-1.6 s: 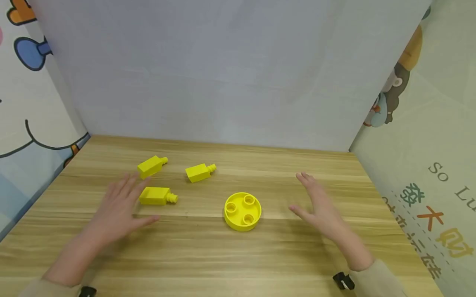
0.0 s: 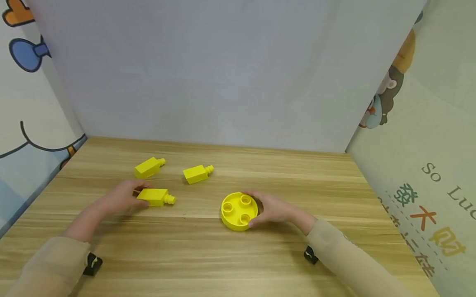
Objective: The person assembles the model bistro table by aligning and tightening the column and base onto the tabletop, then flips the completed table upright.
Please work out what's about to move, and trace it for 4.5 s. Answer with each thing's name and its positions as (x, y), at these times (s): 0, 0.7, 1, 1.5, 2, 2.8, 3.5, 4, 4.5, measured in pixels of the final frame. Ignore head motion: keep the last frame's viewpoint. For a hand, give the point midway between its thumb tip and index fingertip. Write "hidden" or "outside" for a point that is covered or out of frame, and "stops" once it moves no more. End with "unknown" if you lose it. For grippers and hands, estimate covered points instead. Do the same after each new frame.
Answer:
yellow square leg with threaded tip: (155, 197) (168, 182) (176, 179) (199, 174) (216, 185) (226, 197) stops
left hand: (154, 193) (165, 180) (173, 176) (194, 171) (214, 182) (228, 194) (228, 198) (226, 194) (225, 193)

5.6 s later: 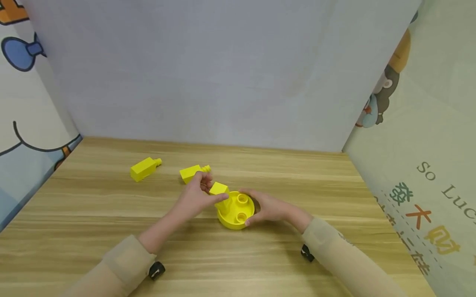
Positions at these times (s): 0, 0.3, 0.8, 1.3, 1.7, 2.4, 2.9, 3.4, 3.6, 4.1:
left hand: (219, 185) (220, 187) (223, 185) (225, 183) (226, 185) (228, 190) (231, 190) (231, 193) (230, 195) (225, 196)

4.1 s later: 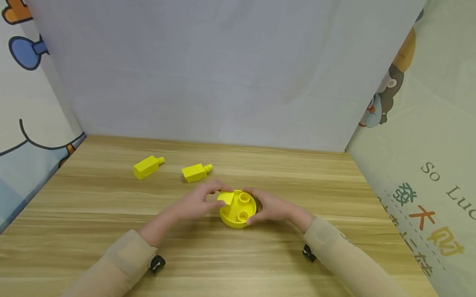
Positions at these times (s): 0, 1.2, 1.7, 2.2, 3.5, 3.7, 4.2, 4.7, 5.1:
yellow square leg with threaded tip: (226, 202) (223, 198) (223, 198) (223, 196) (223, 197) (223, 197) (223, 199) (232, 205) (240, 208)
left hand: (228, 194) (223, 189) (224, 187) (225, 190) (191, 167) (190, 169) (188, 172) stops
right hand: (240, 201) (240, 201) (240, 202) (240, 201) (220, 189) (216, 191) (214, 193) (223, 202) (231, 206)

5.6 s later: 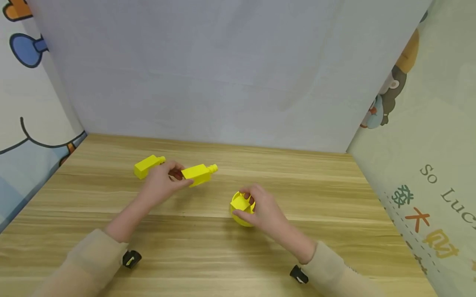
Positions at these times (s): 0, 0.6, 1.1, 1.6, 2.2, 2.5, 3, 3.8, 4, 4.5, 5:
round yellow tabletop with three sockets: (245, 209) (238, 207) (233, 199) (231, 193) (230, 190) stops
yellow square leg with threaded tip: (240, 206) (241, 210) (242, 202) (243, 193) (242, 189) (243, 187) stops
yellow square leg with threaded tip: (199, 174) (206, 177) (208, 176) (208, 178) (219, 177) (222, 181) (226, 182) (230, 179) (229, 179) (225, 184) (220, 185)
left hand: (190, 175) (196, 178) (200, 174) (208, 171) (221, 169) (225, 174) (229, 176) (232, 177) (231, 177) (226, 181) (217, 179)
right hand: (234, 201) (236, 208) (241, 198) (244, 188) (245, 182) stops

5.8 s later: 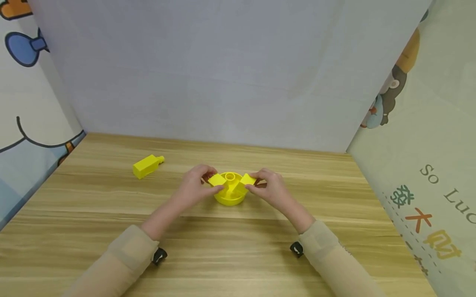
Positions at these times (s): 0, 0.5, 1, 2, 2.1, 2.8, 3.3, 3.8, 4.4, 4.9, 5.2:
left hand: (219, 179) (216, 174) (216, 174) (220, 172) (220, 171) (223, 169) (222, 170) (225, 173) (226, 180) stops

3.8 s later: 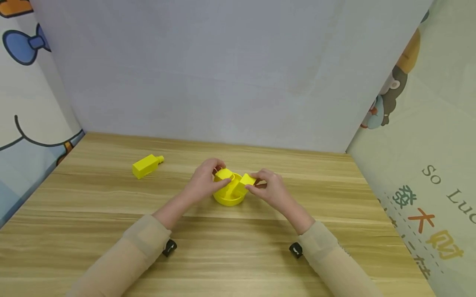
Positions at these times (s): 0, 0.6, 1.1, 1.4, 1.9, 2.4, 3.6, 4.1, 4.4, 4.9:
left hand: (226, 173) (226, 179) (229, 175) (229, 178) (225, 180) (220, 179) (218, 179) (188, 161) (168, 155) (149, 162)
right hand: (244, 180) (244, 180) (243, 180) (243, 180) (244, 180) (244, 180) (244, 180) (230, 177) (214, 178) (212, 177)

